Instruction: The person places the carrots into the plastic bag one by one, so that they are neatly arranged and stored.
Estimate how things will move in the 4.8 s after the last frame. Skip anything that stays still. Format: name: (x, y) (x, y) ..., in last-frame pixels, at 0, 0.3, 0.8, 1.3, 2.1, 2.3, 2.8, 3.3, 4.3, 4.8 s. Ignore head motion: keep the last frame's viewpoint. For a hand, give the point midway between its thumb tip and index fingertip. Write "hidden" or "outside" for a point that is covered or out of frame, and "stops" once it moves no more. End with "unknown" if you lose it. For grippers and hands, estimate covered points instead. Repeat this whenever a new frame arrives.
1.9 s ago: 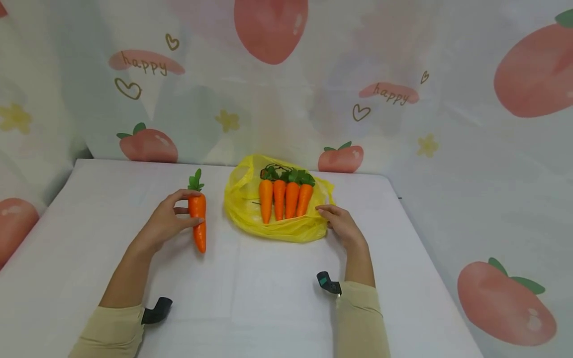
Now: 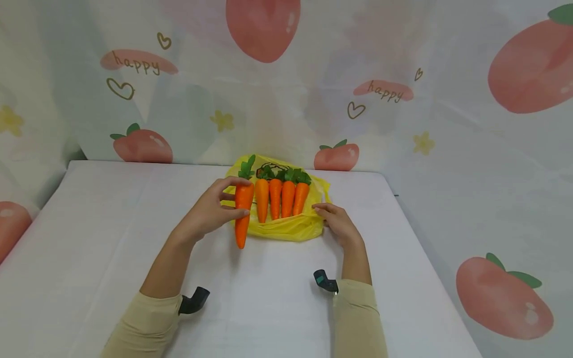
orange carrot with green leaves: (243, 208) (252, 208) (261, 207) (261, 202) (259, 199) (257, 196) (250, 196) stops
left hand: (260, 198) (269, 199) (277, 198) (277, 192) (272, 188) (270, 186) (265, 186) stops

